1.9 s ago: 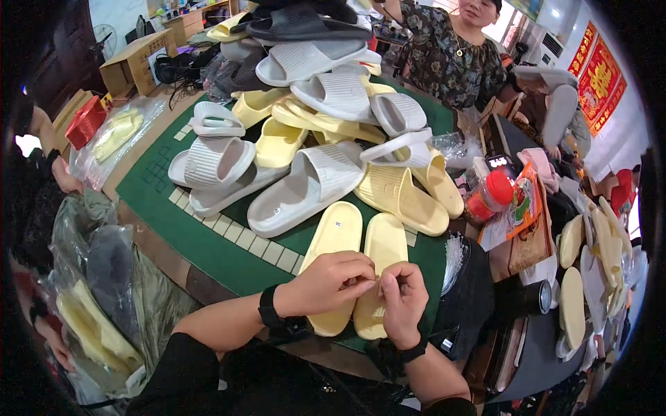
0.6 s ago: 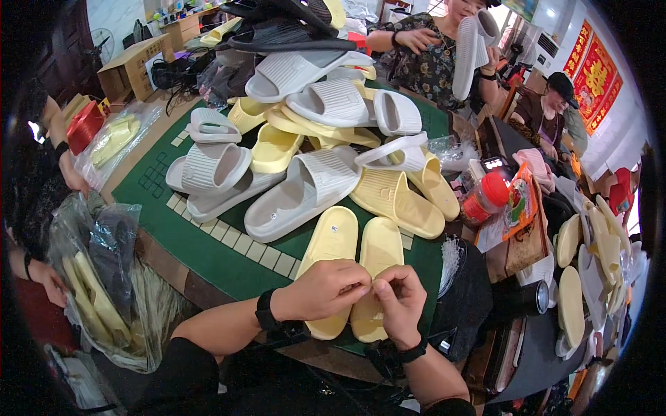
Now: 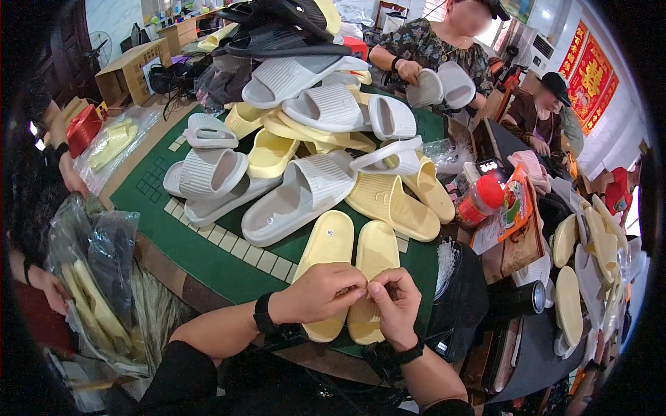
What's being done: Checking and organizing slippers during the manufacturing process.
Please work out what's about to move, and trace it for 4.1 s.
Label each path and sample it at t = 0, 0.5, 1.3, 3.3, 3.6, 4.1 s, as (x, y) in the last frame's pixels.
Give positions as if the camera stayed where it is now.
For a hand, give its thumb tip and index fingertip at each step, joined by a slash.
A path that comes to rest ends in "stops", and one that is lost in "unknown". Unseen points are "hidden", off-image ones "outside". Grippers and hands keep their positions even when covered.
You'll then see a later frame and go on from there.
pale yellow slipper: (327, 255) (327, 255) (327, 255) (327, 255) (332, 255) (210, 140)
pale yellow slipper: (375, 267) (375, 267) (375, 267) (375, 267) (385, 276) (266, 96)
left hand: (361, 294)/(361, 289) (363, 293)/(362, 289) (362, 293)/(361, 289) (367, 247)/(364, 231) (389, 307)/(378, 275) (262, 125)/(242, 100)
right hand: (371, 284)/(375, 282) (375, 281)/(373, 280) (382, 280)/(379, 285) (390, 328)/(378, 334) (572, 379)/(567, 363) (577, 369)/(570, 352)

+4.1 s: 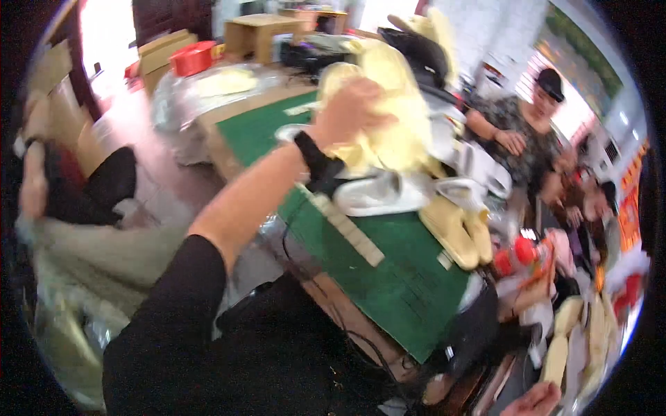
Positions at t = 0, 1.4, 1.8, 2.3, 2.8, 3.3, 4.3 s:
pale yellow slipper: (343, 120) (299, 116) stops
pale yellow slipper: (395, 109) (346, 95) stops
pale yellow slipper: hidden (607, 311) (607, 337) (517, 268) (402, 252) (403, 222) (381, 254)
pale yellow slipper: hidden (594, 367) hidden (607, 242) (442, 296) (447, 285) (411, 281)
left hand: (392, 126)/(384, 104) (344, 166)/(350, 159) (392, 210)/(402, 204) (364, 255)/(385, 216) (360, 270)/(371, 232) (405, 240)/(395, 234) (439, 229)/(449, 190)

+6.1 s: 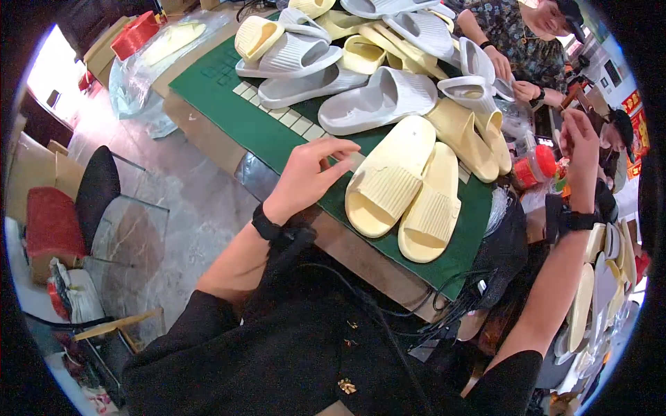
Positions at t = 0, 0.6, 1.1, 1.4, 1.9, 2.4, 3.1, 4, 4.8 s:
left hand: (349, 162)/(354, 148) (345, 166)/(349, 157) (345, 168)/(347, 161) (345, 168)/(347, 161) (345, 166)/(347, 161) (341, 172)/(343, 164) (352, 215)/(353, 202) (348, 217)/(347, 205) (351, 208)/(353, 194)
right hand: (564, 114)/(560, 112) (516, 119)/(514, 120) (494, 131)/(492, 134) (488, 138)/(486, 141) (478, 147)/(477, 150) (466, 161)/(467, 166) (442, 168)/(444, 172) (445, 163)/(445, 166) (514, 120)/(510, 120)

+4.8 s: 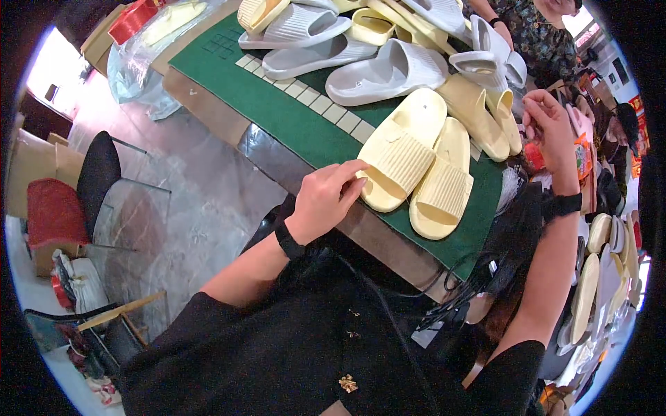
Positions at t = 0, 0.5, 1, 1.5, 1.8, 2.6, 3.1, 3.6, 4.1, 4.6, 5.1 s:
thin clear plastic tag string: hidden (490, 167) (483, 163) (489, 167) (475, 165) hidden hidden hidden hidden hidden hidden
left hand: (360, 182)/(363, 167) (360, 179)/(363, 169) (357, 179)/(360, 169) (359, 178)/(363, 170) (353, 176)/(356, 166) (351, 175)/(351, 169) (379, 190)/(390, 183) (391, 205)/(405, 200) (409, 197)/(421, 194) (408, 212)/(433, 210) (415, 224)/(426, 216)
right hand: (528, 99)/(524, 99) (509, 102)/(507, 105) (483, 118)/(483, 120) (491, 128)/(491, 132) (470, 133)/(471, 136) (447, 149)/(449, 153) (443, 153)/(444, 156) (456, 152)/(458, 155) (455, 148)/(456, 151) (449, 155)/(450, 159) (445, 157)/(445, 159)

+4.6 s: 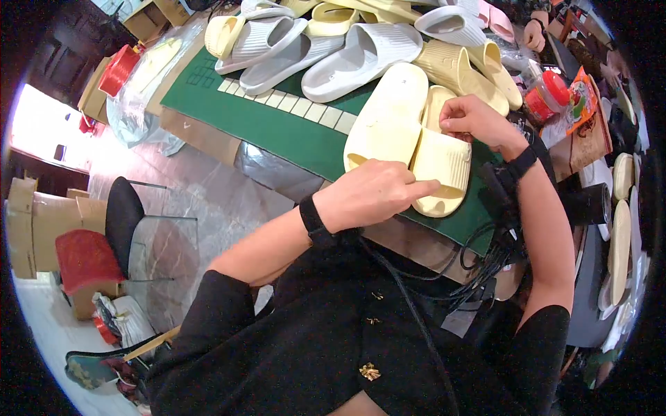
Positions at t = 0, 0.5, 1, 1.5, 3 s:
thin clear plastic tag string: hidden hidden hidden (405, 138) (432, 146)
left hand: (407, 194)/(433, 186) (419, 204)/(430, 194) (413, 191)/(414, 183) (395, 131)/(396, 129) (422, 153)/(425, 136)
right hand: (443, 124)/(445, 128) (439, 128)/(440, 130) (438, 126)/(436, 118) (409, 144)/(400, 138) (446, 149)/(446, 144)

